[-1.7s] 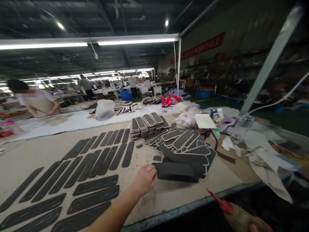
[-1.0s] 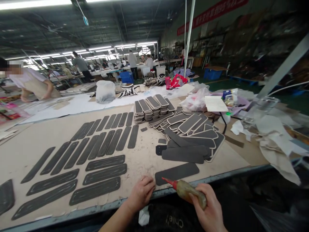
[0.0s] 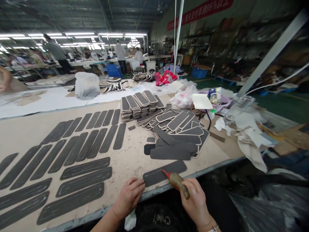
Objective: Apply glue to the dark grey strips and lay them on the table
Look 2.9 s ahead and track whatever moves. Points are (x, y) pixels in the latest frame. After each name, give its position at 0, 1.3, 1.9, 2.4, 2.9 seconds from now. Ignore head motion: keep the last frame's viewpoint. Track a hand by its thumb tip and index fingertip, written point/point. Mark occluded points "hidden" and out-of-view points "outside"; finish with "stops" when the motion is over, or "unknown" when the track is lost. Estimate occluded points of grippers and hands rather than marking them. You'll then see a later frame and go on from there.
glue bottle with red nozzle: (177, 182) (162, 193) (192, 185) (172, 190) (194, 181)
right hand: (184, 186)/(181, 185) (169, 195)/(166, 194) (197, 188)/(198, 186) (182, 193)/(179, 192) (198, 186)/(198, 184)

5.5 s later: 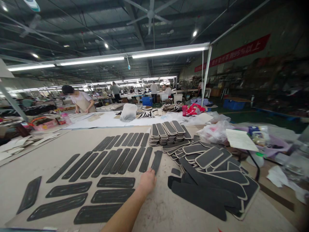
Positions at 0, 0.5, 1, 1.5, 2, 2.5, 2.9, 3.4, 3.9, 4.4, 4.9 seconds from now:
dark grey strip: (198, 198) (196, 196) (201, 194) (198, 219) stops
left hand: (154, 176)/(154, 175) (169, 184)/(170, 182) (180, 198)/(179, 200) (173, 226)/(177, 223) (170, 225)/(174, 224) stops

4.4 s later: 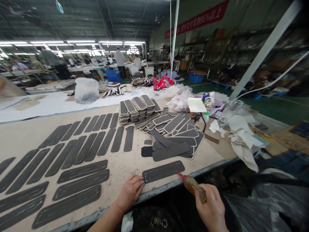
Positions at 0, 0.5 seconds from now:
glue bottle with red nozzle: (193, 186) (170, 187)
right hand: (197, 189)/(199, 188) (177, 190)/(175, 188)

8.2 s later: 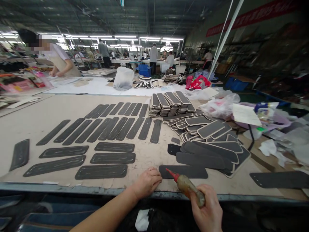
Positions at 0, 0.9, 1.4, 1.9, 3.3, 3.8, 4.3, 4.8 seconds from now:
glue bottle with red nozzle: (188, 188) (214, 188) (225, 194) (182, 185) (202, 196) (223, 198) (202, 187) (215, 195)
right hand: (193, 191)/(195, 192) (219, 192)/(222, 192) (229, 196)/(236, 199) (187, 188)/(189, 188) (210, 202)/(211, 201) (227, 201)/(230, 202) (209, 192)/(210, 191) (225, 197)/(227, 197)

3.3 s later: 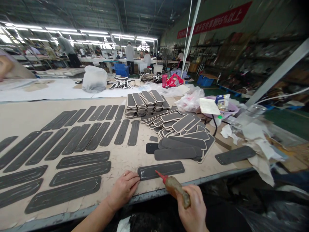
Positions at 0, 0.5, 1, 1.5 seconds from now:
glue bottle with red nozzle: (175, 188) (192, 185) (175, 180) (186, 184)
right hand: (181, 192)/(182, 191) (195, 187)/(197, 187) (181, 183)/(181, 181) (194, 184)/(195, 183)

